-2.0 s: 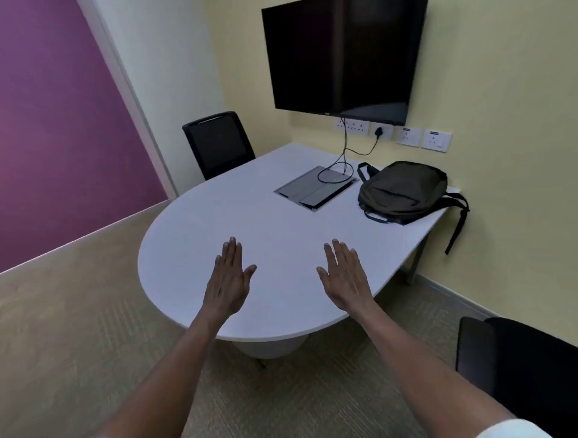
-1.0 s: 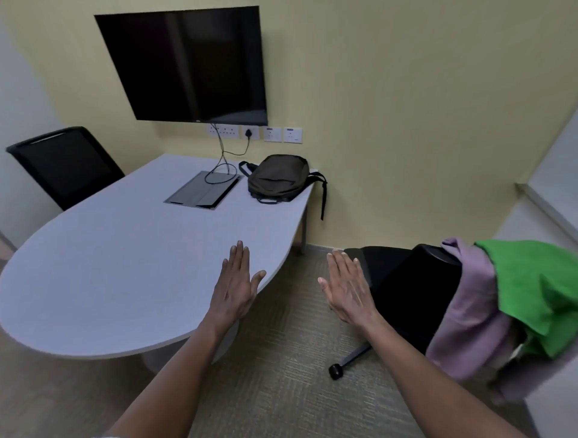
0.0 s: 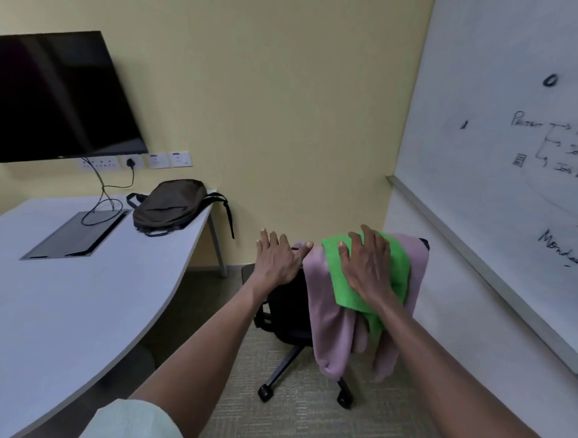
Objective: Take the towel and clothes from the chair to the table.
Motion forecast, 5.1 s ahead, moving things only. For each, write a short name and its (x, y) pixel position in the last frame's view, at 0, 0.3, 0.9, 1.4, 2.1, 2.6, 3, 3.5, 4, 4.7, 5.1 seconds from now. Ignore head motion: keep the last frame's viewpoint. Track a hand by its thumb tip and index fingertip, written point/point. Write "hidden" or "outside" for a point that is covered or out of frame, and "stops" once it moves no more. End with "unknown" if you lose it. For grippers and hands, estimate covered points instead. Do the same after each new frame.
green towel: (352, 282) (352, 282) (371, 273) (375, 275) (370, 269) (341, 248) (263, 240) (159, 240) (111, 221) (46, 218) outside
pink long-sleeved shirt: (334, 316) (334, 316) (341, 317) (340, 320) (334, 320) (307, 306) (240, 297) (154, 305) (111, 285) (51, 284) outside
left hand: (309, 243)/(281, 238) (342, 250)/(294, 253) (358, 255)/(319, 249) (355, 258)/(329, 256) (352, 257)/(330, 246) (321, 224)/(296, 212) (245, 215)/(226, 200) (145, 219)/(123, 205) (89, 208)/(63, 200) (12, 206)/outside outside
right hand: (344, 245)/(355, 239) (373, 252)/(413, 235) (377, 259)/(424, 243) (376, 260)/(408, 262) (377, 259)/(401, 247) (351, 227)/(377, 212) (282, 217)/(310, 199) (185, 216)/(218, 194) (128, 202)/(156, 183) (55, 199)/(81, 183) outside/(10, 194)

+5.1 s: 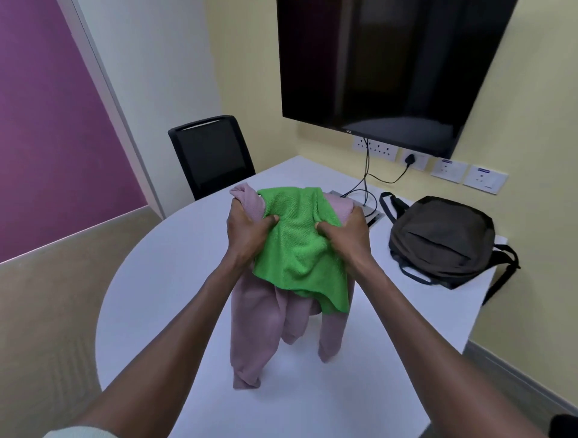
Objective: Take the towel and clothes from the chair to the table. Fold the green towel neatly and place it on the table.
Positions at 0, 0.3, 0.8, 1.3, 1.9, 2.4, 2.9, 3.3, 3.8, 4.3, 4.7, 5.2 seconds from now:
green towel: (298, 246) (248, 219) (197, 183) (207, 250) (206, 250) (215, 254) (213, 258) (242, 260) (267, 251) (303, 250) (310, 206) (326, 257)
pink long-sleeved shirt: (264, 305) (219, 277) (174, 239) (177, 254) (202, 263) stops
left hand: (278, 214)/(254, 202) (228, 193)/(208, 180) (175, 161)/(150, 149) (198, 253)/(186, 253) (186, 258)/(171, 256) (210, 220)/(210, 209) (213, 208)/(217, 195) (225, 182)/(219, 179) (228, 203)/(219, 205) (227, 207)/(226, 211) (230, 173)/(233, 170) (248, 284)/(257, 277)
right hand: (317, 221)/(344, 208) (265, 210)/(287, 191) (216, 184)/(237, 167) (228, 258)/(232, 248) (225, 270)/(228, 264) (232, 248)/(236, 249) (216, 239)/(234, 228) (260, 237)/(263, 239) (331, 221)/(331, 222) (368, 204)/(367, 204) (379, 172)/(376, 167) (395, 263)/(390, 259)

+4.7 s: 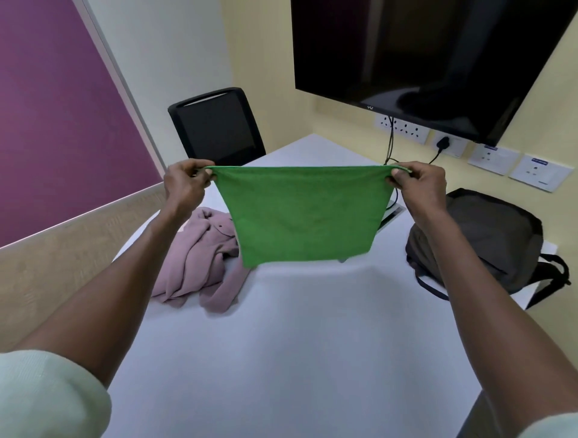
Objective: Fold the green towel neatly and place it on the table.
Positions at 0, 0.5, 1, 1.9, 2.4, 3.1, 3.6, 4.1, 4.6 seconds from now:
green towel: (304, 214) (323, 273) (327, 336) (325, 371) (328, 377) (325, 367) (325, 366) stops
left hand: (208, 171)/(212, 167) (230, 300)/(240, 294) (237, 392)/(248, 389) (231, 380)/(230, 386) (241, 351)/(241, 353) (249, 328)/(247, 335) (251, 326)/(250, 332) (276, 339)/(270, 325) (300, 360)/(298, 347)
right hand: (396, 173)/(393, 166) (409, 285)/(403, 279) (422, 387)/(413, 382) (422, 380)/(414, 388) (412, 349)/(408, 358) (393, 329)/(395, 340) (390, 324)/(393, 337) (365, 329)/(374, 318) (312, 374)/(317, 343)

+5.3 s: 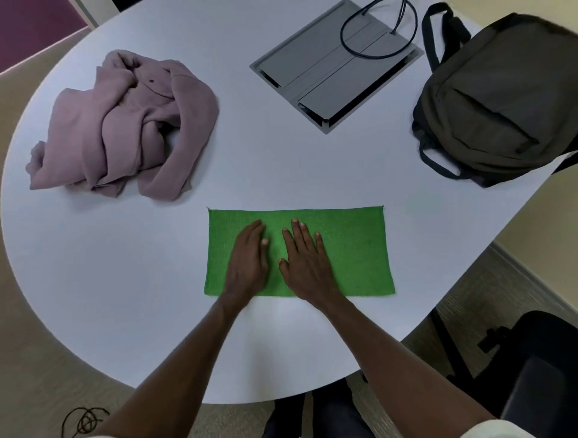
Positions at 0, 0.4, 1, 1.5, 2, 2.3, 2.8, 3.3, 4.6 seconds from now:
green towel: (296, 252) (296, 252) (296, 252) (296, 252) (298, 257) (298, 261) (274, 259) (269, 257) (265, 259)
left hand: (263, 240)/(262, 227) (276, 244)/(263, 220) (289, 271)/(275, 245) (295, 292)/(265, 258) (303, 301)/(267, 262) (306, 292)/(280, 272) (229, 271)/(240, 278) (232, 229)/(234, 223) (243, 248)/(236, 231)
right hand: (281, 259)/(289, 229) (286, 246)/(301, 216) (289, 275)/(298, 246) (369, 272)/(393, 255) (377, 278)/(384, 287) (374, 249)/(379, 247) (230, 281)/(234, 276) (233, 296)/(232, 288) (269, 265)/(278, 238)

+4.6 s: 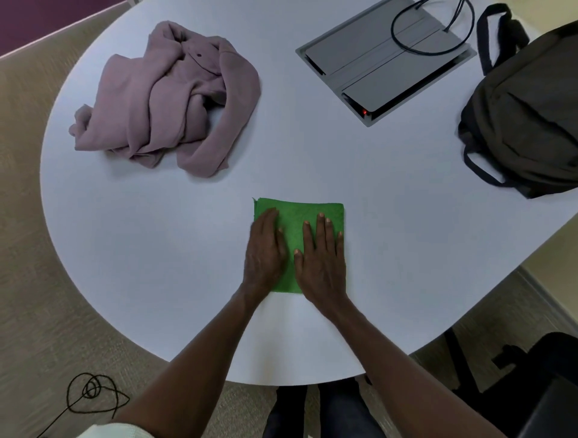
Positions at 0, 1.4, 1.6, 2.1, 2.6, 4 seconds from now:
green towel: (296, 246) (300, 249) (303, 248) (313, 237) (311, 192) (282, 24)
left hand: (276, 231)/(271, 213) (267, 263)/(256, 261) (269, 259)/(258, 259) (276, 244)/(278, 249) (277, 202)/(277, 189) (275, 47)/(255, 31)
right hand: (301, 251)/(311, 226) (337, 257)/(340, 265) (341, 254)/(344, 258) (356, 239)/(351, 234) (353, 200)/(342, 184) (322, 15)/(319, 8)

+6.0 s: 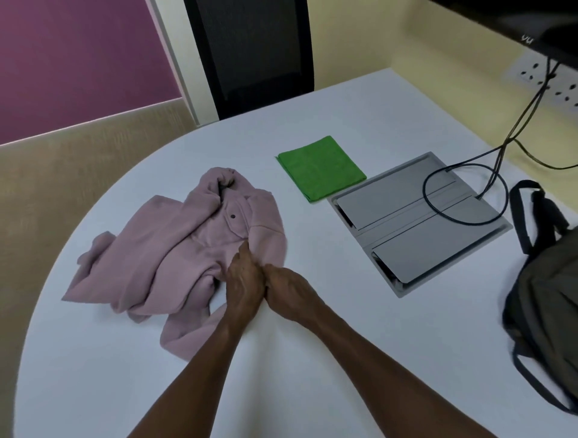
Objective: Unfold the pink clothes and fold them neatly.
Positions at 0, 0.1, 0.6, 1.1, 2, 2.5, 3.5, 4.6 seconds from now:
pink long-sleeved shirt: (185, 257) (188, 261) (204, 295) (223, 336) (205, 379) (207, 391) outside outside
left hand: (256, 259)/(250, 245) (253, 269)/(255, 256) (248, 376)/(256, 365) outside outside outside unknown
right hand: (266, 284)/(265, 285) (269, 293)/(269, 292) (283, 374)/(262, 347) (299, 430)/outside outside outside unknown

